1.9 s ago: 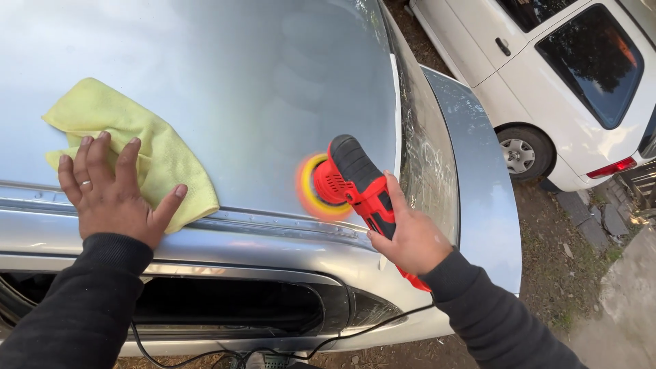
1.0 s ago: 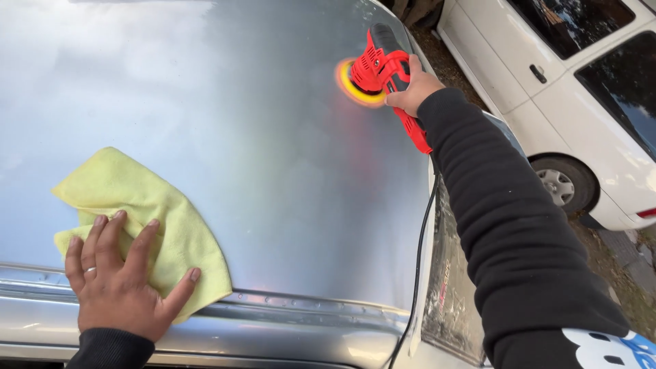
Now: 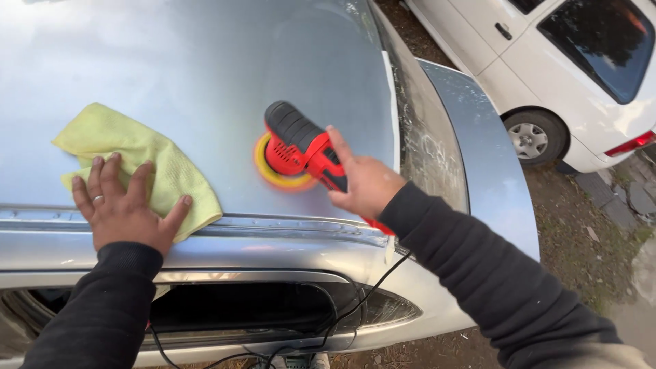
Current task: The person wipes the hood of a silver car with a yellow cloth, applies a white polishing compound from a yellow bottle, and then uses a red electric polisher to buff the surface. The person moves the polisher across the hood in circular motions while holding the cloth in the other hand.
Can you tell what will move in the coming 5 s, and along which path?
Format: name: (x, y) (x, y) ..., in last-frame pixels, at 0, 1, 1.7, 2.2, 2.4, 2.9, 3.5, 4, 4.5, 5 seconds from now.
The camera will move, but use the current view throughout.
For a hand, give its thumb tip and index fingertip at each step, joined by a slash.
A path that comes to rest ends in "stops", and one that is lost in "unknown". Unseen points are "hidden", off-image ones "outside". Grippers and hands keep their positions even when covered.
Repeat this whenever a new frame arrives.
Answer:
red electric polisher: (320, 162) (403, 195) (406, 186) (392, 137) (359, 135) (362, 129) (384, 194) (336, 187) (419, 161) (322, 109)
left hand: (191, 201)/(153, 166) (183, 198)/(145, 177) (181, 201)/(145, 180) (185, 204)/(151, 172) (194, 196)/(155, 169) (181, 197)/(145, 172) (189, 201)/(147, 172) (181, 198)/(144, 175) (190, 201)/(154, 169) (185, 204)/(151, 175)
right hand: (335, 196)/(338, 122) (411, 230)/(431, 170) (413, 219)/(435, 163) (396, 170)/(417, 115) (369, 168)/(382, 104) (370, 168)/(382, 104) (390, 233)/(414, 173) (350, 229)/(360, 162) (413, 190)/(444, 144) (334, 147)/(356, 88)

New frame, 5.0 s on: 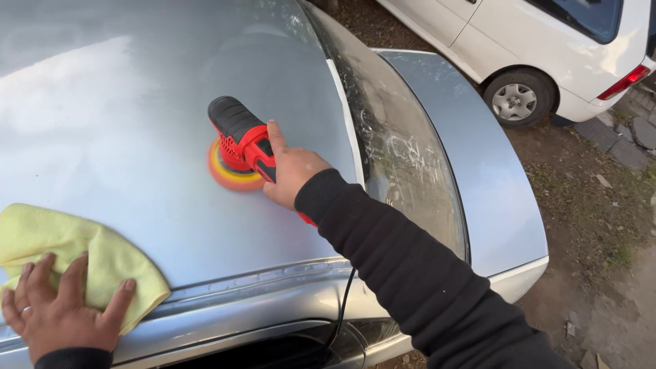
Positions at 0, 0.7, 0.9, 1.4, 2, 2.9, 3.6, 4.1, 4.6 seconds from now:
red electric polisher: (252, 147) (358, 113) (326, 97) (274, 77) (349, 71) (257, 25) (303, 26) (343, 53) (353, 116)
right hand: (276, 183)/(284, 113) (357, 142)/(384, 94) (329, 126)/(355, 74) (287, 112)/(304, 56) (349, 95)/(373, 56) (268, 51)/outside (304, 45)/(321, 2) (347, 76)/(368, 35) (358, 146)/(378, 92)

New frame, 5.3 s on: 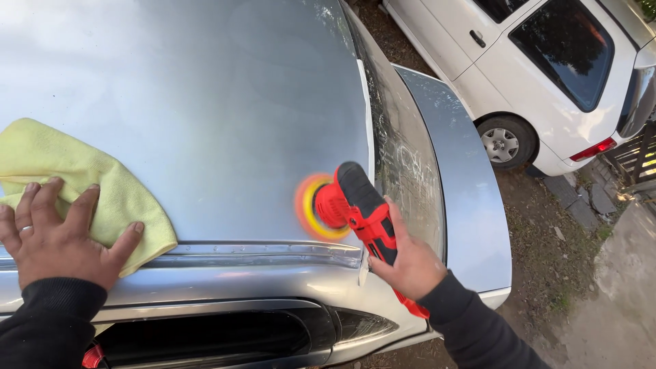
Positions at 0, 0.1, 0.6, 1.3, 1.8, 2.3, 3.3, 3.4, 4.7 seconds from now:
red electric polisher: (367, 222) (368, 194) (364, 62) (343, 133) (317, 205) (330, 57) (332, 230) (340, 233) (392, 213)
left hand: (136, 229)/(88, 194) (138, 229)/(91, 195) (154, 227)/(108, 192) (146, 233)/(100, 197) (150, 231)/(107, 194) (154, 232)/(112, 192) (317, 215)/(340, 188) (326, 217)/(347, 193) (385, 200)/(401, 191)
right hand: (372, 259)/(396, 195) (368, 232)/(392, 169) (363, 84)/(389, 40) (352, 171)/(368, 106) (336, 243)/(344, 168) (332, 91)/(355, 33) (343, 276)/(359, 210) (357, 289)/(366, 231) (400, 277)/(404, 232)

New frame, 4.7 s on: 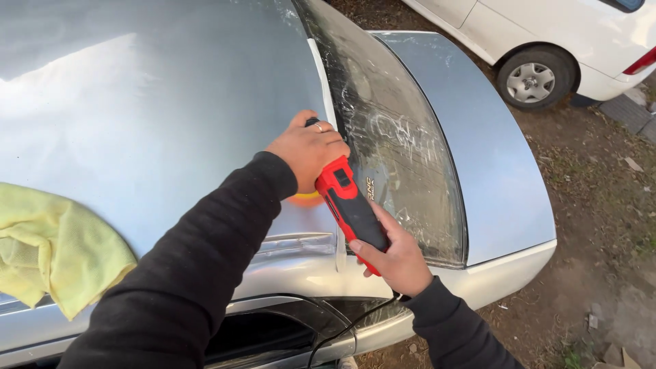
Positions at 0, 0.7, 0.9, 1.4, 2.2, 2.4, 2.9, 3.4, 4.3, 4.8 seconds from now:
red electric polisher: (336, 184) (326, 113) (318, 86) (303, 34) outside outside outside outside (221, 23) (302, 24)
left hand: (326, 173)/(339, 159) (162, 239)/(121, 202) (120, 259)/(75, 243) (118, 258)/(83, 239) (126, 255)/(91, 228) (128, 254)/(93, 227) (131, 255)/(97, 230) (130, 259)/(96, 236) (121, 260)/(87, 240) (122, 261)/(88, 242)
right hand: (355, 248)/(359, 201) (339, 151)/(357, 110) (328, 122)/(344, 83) (312, 59)/(333, 29) (236, 9)/outside (205, 5)/outside (260, 2)/outside (301, 14)/outside (242, 47)/(245, 4) (311, 44)/(328, 17)

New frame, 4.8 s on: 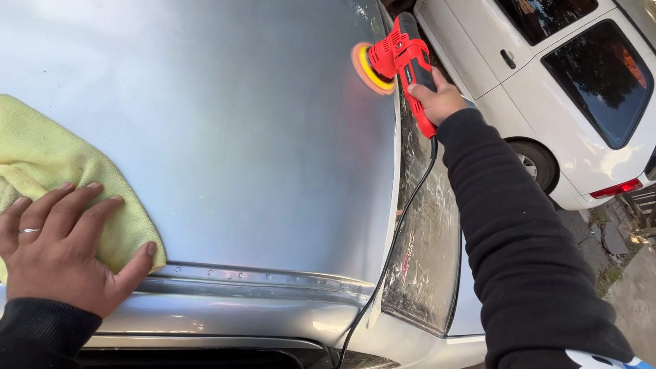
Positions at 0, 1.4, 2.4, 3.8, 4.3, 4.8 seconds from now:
red electric polisher: (408, 64) (335, 67) (401, 117) (411, 163) (300, 154) (369, 187)
left hand: (142, 245)/(110, 210) (149, 238)/(116, 201) (153, 231)/(119, 198) (151, 239)/(117, 202) (144, 242)/(116, 206) (141, 242)/(113, 206)
right hand: (411, 88)/(432, 67) (346, 113)/(366, 62) (398, 151)/(430, 123) (397, 204)/(431, 173) (298, 221)/(341, 157) (364, 247)/(397, 192)

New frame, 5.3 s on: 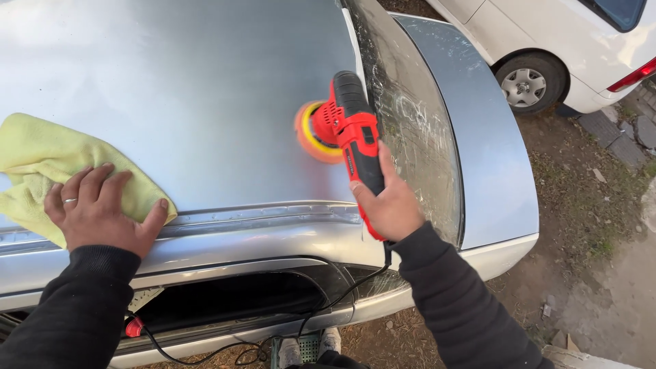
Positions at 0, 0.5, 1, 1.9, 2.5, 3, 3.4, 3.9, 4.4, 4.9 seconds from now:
red electric polisher: (355, 137) (226, 170) (366, 163) (321, 194) (376, 173) (372, 99) (374, 37) outside (348, 114) (306, 168)
left hand: (157, 206)/(122, 181) (152, 206)/(118, 184) (156, 199)/(122, 184) (142, 208)/(118, 197) (151, 205)/(119, 183) (165, 207)/(132, 183) (168, 209)/(137, 185) (170, 211)/(138, 184) (166, 208)/(132, 184) (164, 208)/(128, 183)
right hand: (353, 185)/(383, 139) (258, 230)/(266, 158) (369, 219)/(395, 166) (332, 258)/(349, 192) (377, 225)/(400, 177) (377, 138)/(399, 105) (379, 68)/(403, 42) (349, 20)/outside (367, 155)/(374, 102) (338, 220)/(339, 156)

